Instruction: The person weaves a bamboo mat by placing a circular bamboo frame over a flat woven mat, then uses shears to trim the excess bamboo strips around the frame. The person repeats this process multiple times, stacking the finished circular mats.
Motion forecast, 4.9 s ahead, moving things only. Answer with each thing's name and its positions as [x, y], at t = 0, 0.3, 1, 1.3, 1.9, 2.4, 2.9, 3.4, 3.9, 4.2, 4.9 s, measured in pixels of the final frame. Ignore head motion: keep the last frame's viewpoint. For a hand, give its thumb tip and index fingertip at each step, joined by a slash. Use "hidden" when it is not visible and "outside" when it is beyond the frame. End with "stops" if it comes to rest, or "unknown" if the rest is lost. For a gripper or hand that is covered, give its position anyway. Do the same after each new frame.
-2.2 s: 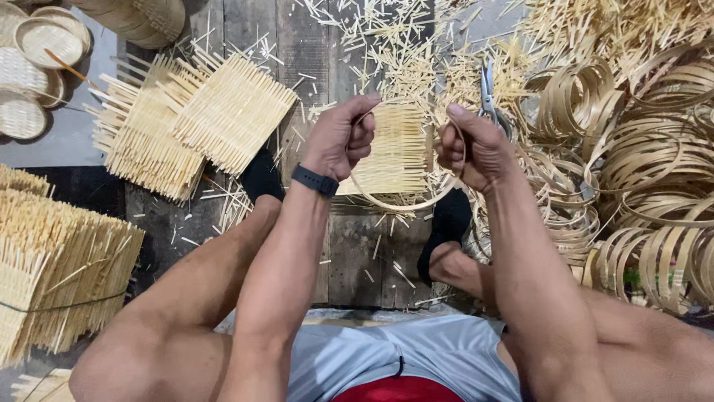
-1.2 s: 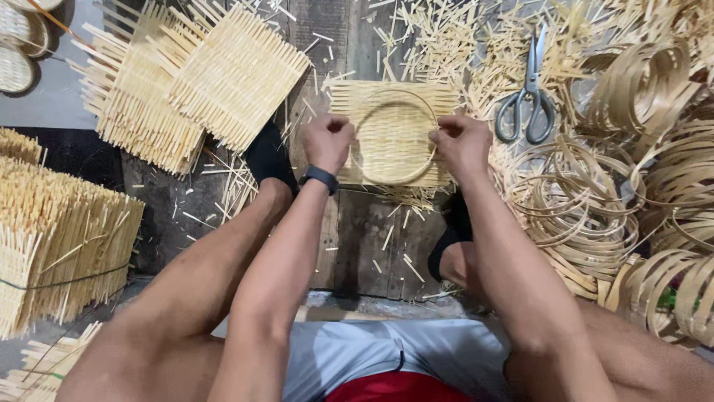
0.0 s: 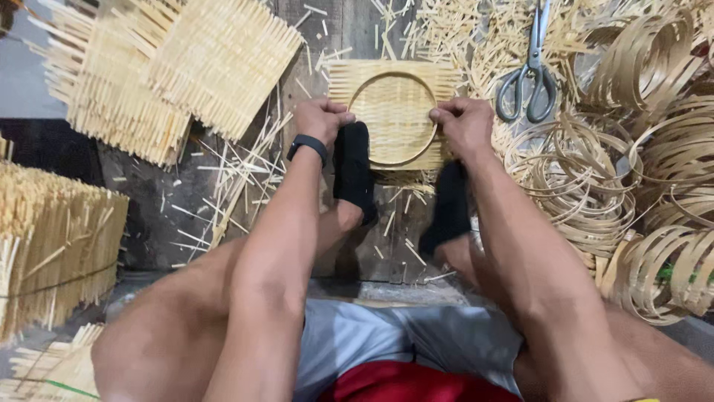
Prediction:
large metal shears: [532, 69] [532, 69] [532, 69] [532, 69] [532, 69] [506, 84] [465, 126] [457, 120] [454, 117] [458, 122] [459, 123]
round wooden mold with block handle: hidden hidden hidden hidden [405, 112] [383, 120] [399, 114] [397, 114] [405, 123] [396, 118] [404, 125]
thin bamboo hoop: [393, 118] [394, 125] [396, 116] [391, 118] [404, 91] hidden hidden hidden hidden hidden [403, 125]
woven bamboo mat: [393, 115] [393, 115] [399, 94] [389, 95] [417, 85] [404, 106] [411, 95] [408, 96] [420, 105] [411, 100] [419, 107]
left hand: [351, 116]/[343, 111] [354, 123]/[345, 119] [391, 67]/[391, 66] [388, 72]/[385, 78] [401, 101]/[398, 92] [391, 148]/[368, 104] [407, 148]/[406, 95] [411, 142]/[390, 92] [408, 152]/[410, 97] [414, 137]/[370, 91] [401, 151]/[413, 98]
right hand: [434, 110]/[439, 105] [430, 117]/[435, 115] [377, 152]/[375, 113] [397, 68]/[399, 82] [593, 48]/[606, 49] [488, 120]/[522, 102] [463, 145]/[480, 123] [464, 139]/[489, 124] [466, 137]/[487, 119] [471, 130]/[487, 121] [467, 140]/[485, 127]

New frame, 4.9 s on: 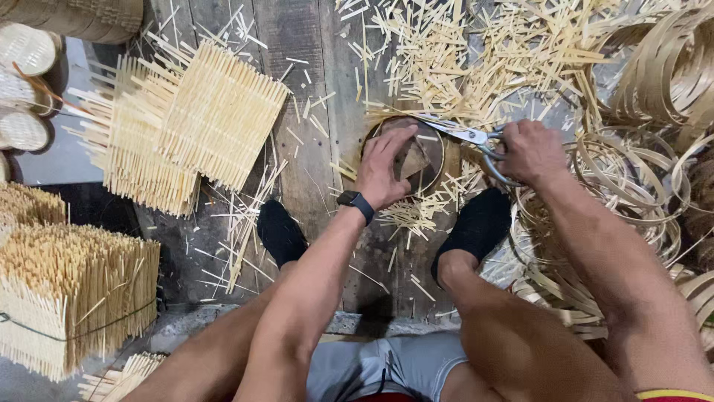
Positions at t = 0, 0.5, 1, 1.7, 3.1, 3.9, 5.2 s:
large metal shears: [477, 137] [480, 134] [473, 135] [467, 134] [467, 134] [532, 93] [532, 93]
round wooden mold with block handle: [405, 156] [398, 154] [398, 149] [404, 149] [406, 154] [415, 171] [415, 157]
thin bamboo hoop: [404, 156] [398, 154] [398, 150] [404, 150] [405, 155] [415, 169] [415, 157]
left hand: [405, 182]/[412, 128] [424, 174]/[382, 127] [425, 171]/[385, 125] [422, 171]/[395, 123] [410, 195]/[437, 154] [412, 133]/[407, 126] [399, 188]/[402, 188]
right hand: [487, 157]/[510, 140] [492, 152]/[516, 139] [487, 152]/[508, 137] [492, 151]/[503, 134] [485, 153]/[501, 139] [443, 153]/[450, 155] [444, 178]/[444, 181]

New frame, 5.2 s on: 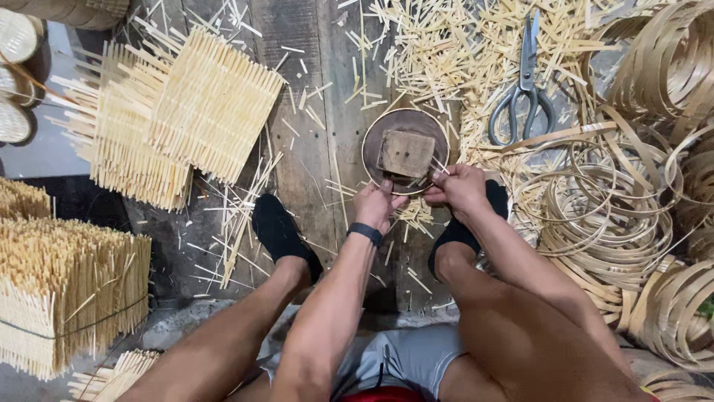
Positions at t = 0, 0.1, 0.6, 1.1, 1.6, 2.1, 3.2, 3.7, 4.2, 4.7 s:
round wooden mold with block handle: [405, 151] [401, 148] [416, 158] [475, 152] [421, 156] [384, 137] hidden hidden hidden hidden
thin bamboo hoop: [405, 151] [401, 149] [399, 149] [367, 169] hidden hidden hidden hidden hidden hidden
woven bamboo mat: hidden hidden [399, 149] [367, 169] hidden hidden hidden hidden hidden hidden
woven bamboo mat: [214, 105] [214, 105] [214, 105] [214, 105] [214, 105] [213, 99] [379, 144] [376, 143] [387, 139] [387, 139]
left hand: [389, 182]/[393, 182] [381, 175]/[384, 179] [387, 142]/[387, 133] [340, 184]/[341, 187] [392, 139]/[393, 150] [242, 128]/[210, 96] [380, 208]/[377, 192] [338, 148]/[328, 137] [284, 134]/[263, 123] [334, 118]/[320, 97]
right hand: [434, 172]/[434, 175] [433, 173]/[434, 175] [402, 180]/[433, 144] [475, 162]/[488, 141] [439, 163]/[428, 130] [430, 166]/[426, 160] [426, 141]/[430, 128] [422, 144]/[429, 133] [588, 140]/[580, 113] [606, 144]/[604, 131]

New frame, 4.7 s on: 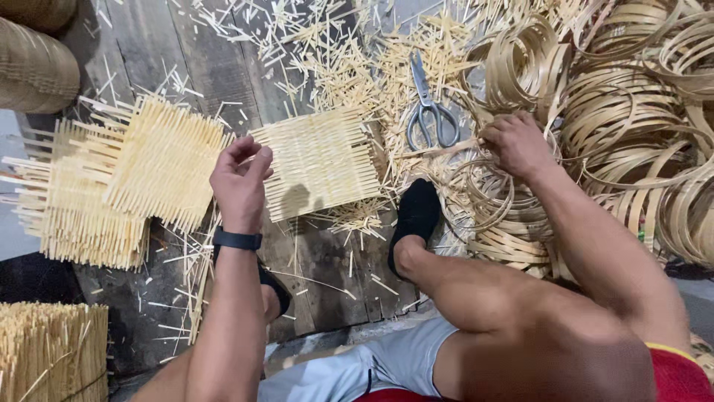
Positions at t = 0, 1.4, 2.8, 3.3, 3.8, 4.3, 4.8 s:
thin bamboo hoop: hidden [317, 149] [321, 161] [320, 158] [323, 158] [327, 164] [325, 169]
left hand: [264, 151]/[250, 138] [234, 132]/[252, 133] [287, 168]/[279, 163] [285, 164]/[278, 162] [286, 164]/[276, 160] [306, 128]/[309, 126] [308, 126]/[312, 129]
right hand: [483, 144]/[480, 135] [383, 95]/[351, 115] [353, 147]/[353, 138] [351, 141]/[353, 134] [353, 141]/[358, 137] [310, 210]/[298, 168] [316, 123]/[315, 123]

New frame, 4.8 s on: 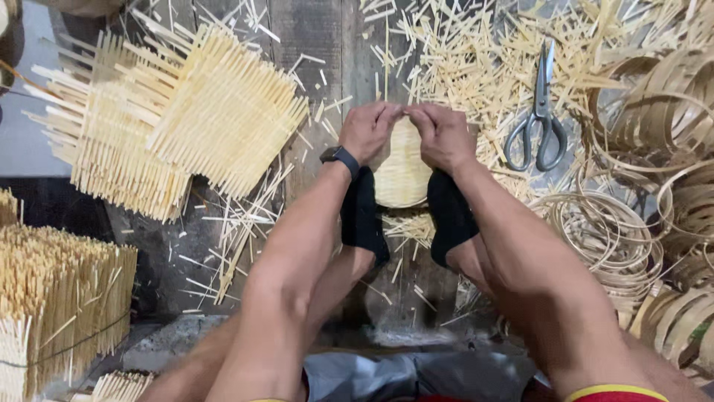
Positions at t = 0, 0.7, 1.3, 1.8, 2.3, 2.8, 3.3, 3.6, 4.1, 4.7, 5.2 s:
large metal shears: [540, 114] [540, 114] [525, 128] [483, 158] [471, 149] [471, 147] [476, 150] [465, 145] [467, 149] [475, 149] [481, 146]
round wooden mold with block handle: hidden [392, 122] [398, 155] [408, 160] [417, 169] [418, 169] [414, 170] [411, 172] [415, 169] [407, 165] [407, 165]
woven bamboo mat: [402, 160] [395, 132] [402, 153] [409, 157] [419, 165] [421, 167] [415, 168] [411, 170] [414, 165] [409, 160] hidden
thin bamboo hoop: [402, 160] [394, 130] hidden hidden hidden hidden hidden hidden hidden [406, 166] [406, 166]
left hand: [393, 105]/[394, 107] [378, 161]/[389, 148] [420, 179]/[401, 126] [432, 188]/[388, 142] [421, 195]/[411, 136] [411, 191]/[438, 144] [417, 203]/[432, 158] [402, 210]/[434, 168] [425, 194]/[418, 138] [433, 197]/[413, 142] [420, 200]/[428, 156]
right hand: [411, 108]/[407, 105] [594, 128]/[598, 127] [505, 162]/[517, 147] [472, 180]/[493, 156] [481, 169]/[502, 155] [476, 165]/[495, 151] [483, 161]/[501, 151] [476, 162]/[491, 142] [472, 173]/[495, 150] [484, 168]/[500, 151] [488, 164]/[508, 158]

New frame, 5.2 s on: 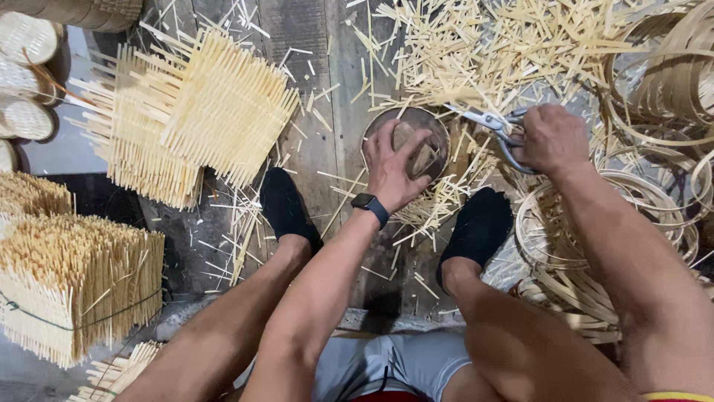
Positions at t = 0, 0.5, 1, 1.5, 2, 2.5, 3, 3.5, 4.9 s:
large metal shears: [494, 123] [496, 124] [529, 108] [562, 86] stops
round wooden mold with block handle: [407, 146] [415, 153] [418, 153] [430, 158] [431, 155] [433, 153] [431, 150] [440, 173] [414, 152]
thin bamboo hoop: [406, 147] [414, 154] [417, 153] [431, 156] [431, 155] [433, 153] [429, 150] [425, 147] hidden
left hand: [423, 182]/[427, 136] [435, 192]/[430, 131] [422, 177]/[422, 123] [419, 119]/[416, 113] [393, 150]/[389, 153] [397, 160]/[403, 162] [401, 176]/[394, 159] [399, 145]/[403, 159] [376, 134]/[371, 125]
right hand: [509, 142]/[534, 135] [505, 147]/[535, 140] [526, 138]/[552, 130] [471, 141]/[470, 141] [471, 168]/[475, 172] [472, 166]/[469, 170] [469, 160]/[470, 163] [448, 184]/[454, 163] [449, 154]/[442, 146]

